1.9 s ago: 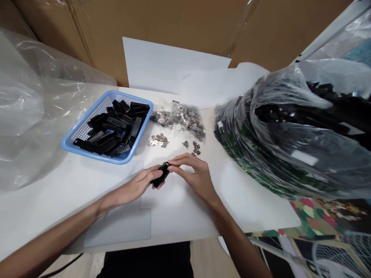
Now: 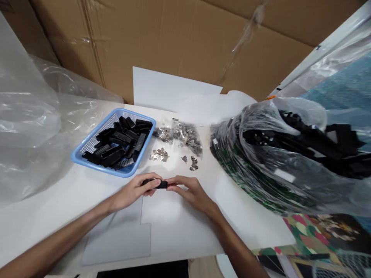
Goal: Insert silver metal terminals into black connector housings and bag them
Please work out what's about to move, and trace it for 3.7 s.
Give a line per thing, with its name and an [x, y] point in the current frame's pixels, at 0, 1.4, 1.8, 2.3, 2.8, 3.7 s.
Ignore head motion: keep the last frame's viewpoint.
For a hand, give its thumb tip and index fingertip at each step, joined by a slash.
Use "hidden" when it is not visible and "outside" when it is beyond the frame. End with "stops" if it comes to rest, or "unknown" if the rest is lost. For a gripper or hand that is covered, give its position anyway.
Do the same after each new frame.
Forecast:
black connector housing: [155, 184] [161, 183] [161, 184] [163, 186] [165, 193] [166, 193]
left hand: [162, 180]/[166, 187] [166, 191]/[167, 183] [164, 189]/[167, 181] [164, 191]/[168, 184] [165, 196]/[172, 189] [166, 195]/[172, 190]
right hand: [170, 187]/[165, 184] [179, 180]/[178, 182] [178, 185]/[178, 187] [176, 186]/[173, 185] [173, 186]/[177, 183] [175, 186]/[176, 191]

